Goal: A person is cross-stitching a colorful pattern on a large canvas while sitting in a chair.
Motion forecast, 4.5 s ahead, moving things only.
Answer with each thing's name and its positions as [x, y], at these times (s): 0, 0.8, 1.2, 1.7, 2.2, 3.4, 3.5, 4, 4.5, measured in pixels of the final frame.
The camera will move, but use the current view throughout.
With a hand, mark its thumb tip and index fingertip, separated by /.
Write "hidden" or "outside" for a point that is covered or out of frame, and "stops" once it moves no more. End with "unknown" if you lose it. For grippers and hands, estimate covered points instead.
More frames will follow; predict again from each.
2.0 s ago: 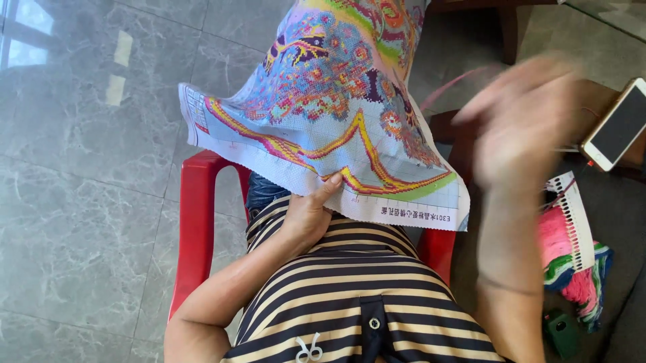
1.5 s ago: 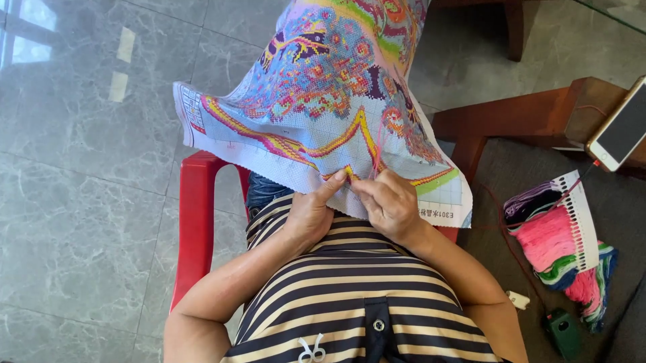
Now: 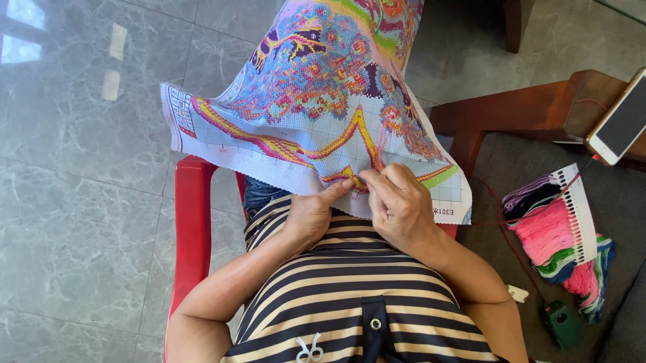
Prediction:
needle with pink thread: [381, 151] [383, 150] [381, 150] [379, 150] [377, 151] [354, 173] [364, 163] [499, 73] [390, 155]
left hand: [362, 179]/[348, 153] [360, 180]/[345, 153] [354, 165]/[335, 139] [350, 166]/[338, 141] [353, 169]/[349, 150] [356, 177]/[342, 154] [352, 176]/[338, 152] [358, 179]/[342, 147] [358, 173]/[340, 144]
right hand: [373, 180]/[361, 174] [373, 178]/[361, 173] [368, 174]/[360, 172] [365, 171]/[358, 171] [364, 172]/[359, 171] [367, 147]/[362, 154] [405, 114]/[395, 123] [639, 58]/[602, 51] [375, 184]/[369, 181]

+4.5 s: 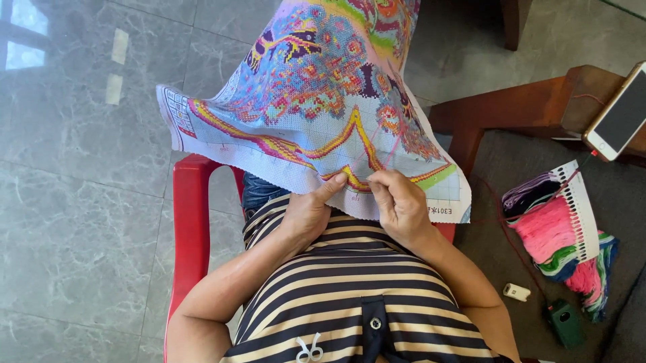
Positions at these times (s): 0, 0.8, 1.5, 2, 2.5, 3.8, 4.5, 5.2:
needle with pink thread: [387, 153] [385, 150] [384, 152] [385, 151] [379, 153] [373, 154] [356, 177] [335, 162]
left hand: [354, 171]/[337, 143] [351, 174]/[333, 145] [356, 173]/[337, 143] [358, 163]/[342, 142] [357, 162]/[342, 141] [357, 164]/[346, 143] [345, 191]/[354, 168] [338, 167]/[316, 156]
right hand: [372, 182]/[365, 179] [369, 179]/[356, 174] [372, 181]/[361, 174] [370, 173]/[365, 171] [365, 172]/[363, 171] [363, 174]/[365, 168] [349, 179]/[345, 176] [341, 125]/[330, 127]

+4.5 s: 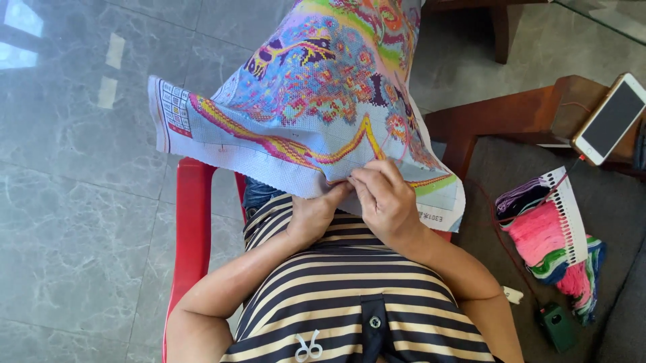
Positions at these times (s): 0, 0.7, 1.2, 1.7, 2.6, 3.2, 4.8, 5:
needle with pink thread: [361, 173] [344, 156] [466, 62] [349, 170] [367, 147] [366, 147] [363, 150] [364, 152]
left hand: [347, 190]/[356, 168] [345, 163]/[321, 154] [330, 174]/[324, 151] [348, 176]/[332, 148] [348, 171]/[335, 147] [350, 172]/[334, 144] [348, 167]/[334, 143] [355, 172]/[339, 146]
right hand: [354, 176]/[350, 172] [351, 120]/[340, 122] outside/[602, 32] [349, 169]/[344, 167] [362, 178]/[353, 174] [360, 174]/[351, 168] [356, 171]/[353, 169] [361, 167]/[353, 166]

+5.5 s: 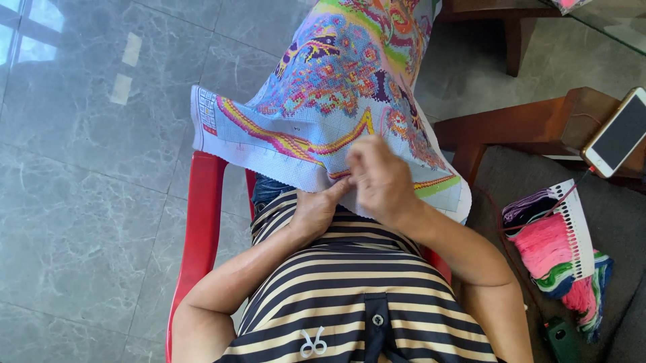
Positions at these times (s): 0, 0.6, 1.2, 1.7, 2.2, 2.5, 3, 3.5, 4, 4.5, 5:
needle with pink thread: [353, 167] [488, 110] [394, 157] [391, 155] [392, 153] [393, 152] [390, 154] [392, 153] [388, 154] [384, 152] [381, 154]
left hand: [355, 173]/[343, 153] [356, 175]/[348, 149] [361, 169]/[349, 144] [362, 169]/[350, 143] [362, 168]/[349, 142] [363, 169]/[349, 144] [361, 170]/[347, 145] [365, 160]/[352, 136] [360, 164]/[352, 149] [358, 167]/[352, 153] [358, 169]/[350, 157]
right hand: [355, 154]/[351, 155] [606, 112]/[589, 94] [375, 177]/[367, 171] [375, 175]/[367, 171] [375, 173]/[368, 172] [375, 171]/[368, 171] [375, 174]/[367, 174] [374, 170]/[371, 172] [372, 174]/[365, 171] stops

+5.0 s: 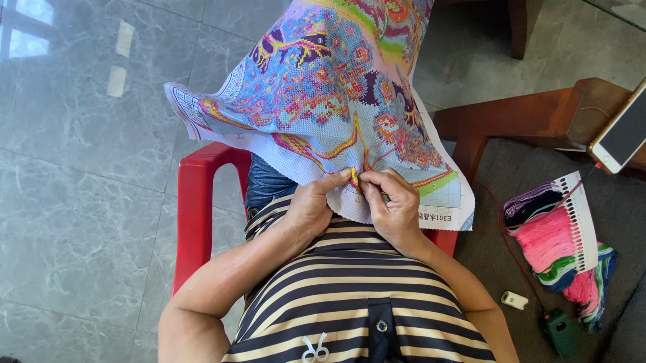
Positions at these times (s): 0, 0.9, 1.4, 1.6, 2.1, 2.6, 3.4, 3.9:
colorful cross-stitch canvas: [329, 109] [327, 110] [327, 110] [325, 110] [326, 110] [311, 115] [320, 124] [320, 121]
needle with pink thread: [376, 161] [372, 162] [363, 165] [362, 166] [354, 172] [347, 145] [350, 153] [355, 152]
left hand: [352, 173]/[345, 160] [351, 175]/[342, 160] [357, 170]/[344, 145] [355, 174]/[342, 148] [352, 177]/[336, 150] [314, 178]/[307, 159] [336, 188]/[324, 162] [340, 189]/[327, 162]
right hand: [365, 180]/[359, 179] [363, 181]/[358, 179] [359, 176]/[360, 172] [360, 178]/[360, 174] [353, 172]/[347, 169] [415, 53]/[414, 61] [343, 184]/[328, 164] [350, 180]/[334, 167]

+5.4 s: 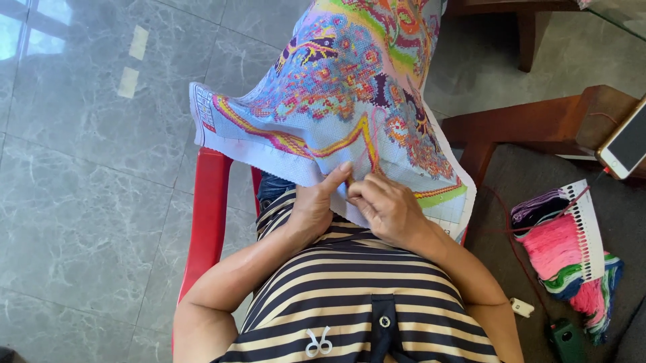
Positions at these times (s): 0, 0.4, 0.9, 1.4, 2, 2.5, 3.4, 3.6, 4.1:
needle with pink thread: [370, 164] [421, 165] [401, 240] [364, 213] [364, 205] stops
left hand: [351, 164]/[339, 142] [352, 172]/[341, 146] [352, 168]/[345, 150] [359, 166]/[349, 142] [359, 172]/[346, 144] [361, 172]/[346, 143] [362, 172]/[347, 142] [358, 165]/[345, 139] [350, 161]/[345, 143]
right hand: [353, 197]/[350, 191] [448, 221]/[449, 213] [411, 216]/[413, 196] [371, 204]/[351, 187] [373, 173]/[362, 167] [372, 171]/[361, 166] [374, 172]/[360, 168] [374, 171]/[361, 168] [365, 168]/[359, 167]

